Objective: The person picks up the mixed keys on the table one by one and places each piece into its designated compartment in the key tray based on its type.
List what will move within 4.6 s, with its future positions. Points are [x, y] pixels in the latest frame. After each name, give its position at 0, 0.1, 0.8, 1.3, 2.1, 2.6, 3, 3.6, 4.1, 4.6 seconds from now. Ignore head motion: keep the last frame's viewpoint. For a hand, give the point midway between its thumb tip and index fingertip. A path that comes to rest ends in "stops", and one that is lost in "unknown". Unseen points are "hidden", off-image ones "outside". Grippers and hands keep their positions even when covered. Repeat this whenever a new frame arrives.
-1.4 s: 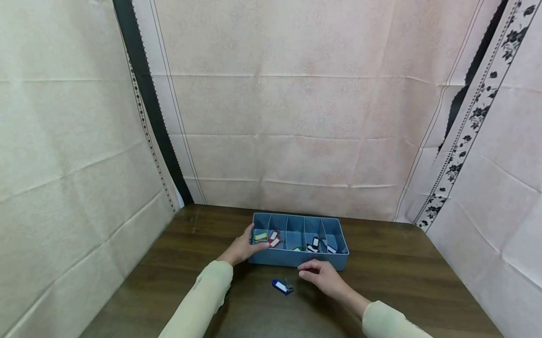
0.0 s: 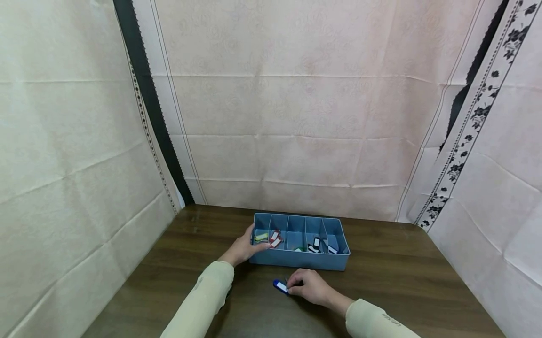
key with blue tag: [283, 286] [283, 286] [286, 281] [288, 275] [295, 258] [307, 240] [319, 228] [339, 224] [340, 228] [332, 247]
right hand: [286, 290] [286, 290] [286, 279] [287, 267] [295, 248] [307, 231] [320, 219] [337, 214] [340, 219] [341, 216]

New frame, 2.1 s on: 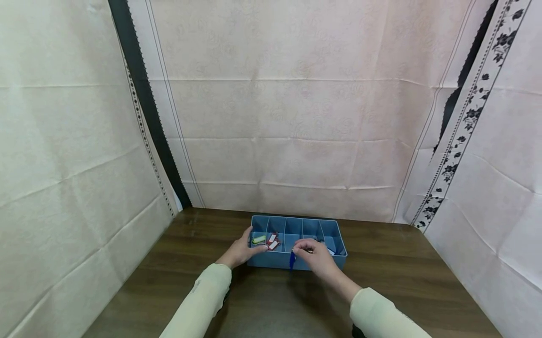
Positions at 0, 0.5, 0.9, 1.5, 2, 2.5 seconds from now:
key with blue tag: [292, 259] [304, 241] [316, 229] [335, 226] [336, 229] [329, 248]
right hand: [292, 250] [304, 232] [316, 220] [333, 215] [337, 220] [338, 218]

